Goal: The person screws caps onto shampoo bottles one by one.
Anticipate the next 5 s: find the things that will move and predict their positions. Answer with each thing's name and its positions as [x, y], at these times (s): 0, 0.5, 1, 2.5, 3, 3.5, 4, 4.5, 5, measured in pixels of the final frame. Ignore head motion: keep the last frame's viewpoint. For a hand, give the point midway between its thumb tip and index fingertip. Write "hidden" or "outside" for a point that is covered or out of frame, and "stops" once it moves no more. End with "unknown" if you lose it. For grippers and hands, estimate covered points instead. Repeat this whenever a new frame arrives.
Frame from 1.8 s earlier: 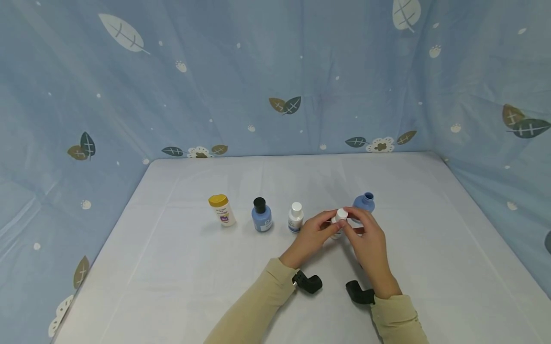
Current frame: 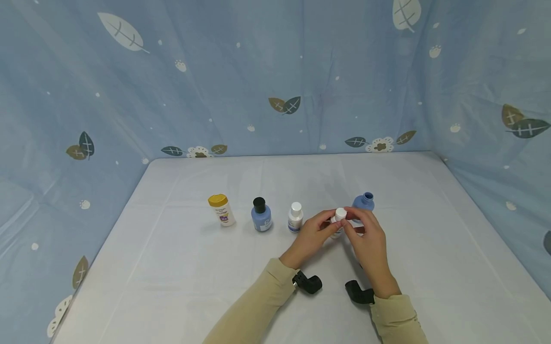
left hand: [341, 220] [341, 219] [341, 219] [338, 217] [337, 214] [343, 208] [345, 200] [378, 215] [370, 209]
right hand: [344, 216] [344, 217] [342, 217] [340, 216] [352, 212] [365, 212] [360, 224] [365, 239] [362, 255]

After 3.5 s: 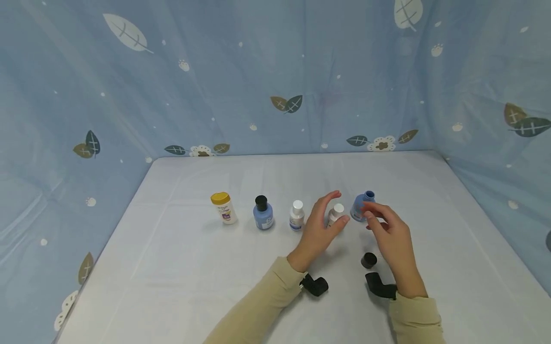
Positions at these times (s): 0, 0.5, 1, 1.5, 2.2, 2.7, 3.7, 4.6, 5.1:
blue shampoo bottle: [362, 205] [362, 205] [362, 205] [362, 205] [367, 206] [368, 211] [369, 217] stops
black bottle cap: [368, 260] [368, 260] [368, 260] [368, 260] [365, 257] [379, 235] [385, 205] [377, 209] [377, 208]
left hand: [344, 206] [345, 198] [378, 214] [370, 208] [372, 205] [371, 208] [374, 214] stops
right hand: [366, 210] [361, 222] [365, 238] [363, 253] [360, 256] [376, 234] [386, 207] [383, 211] [383, 211]

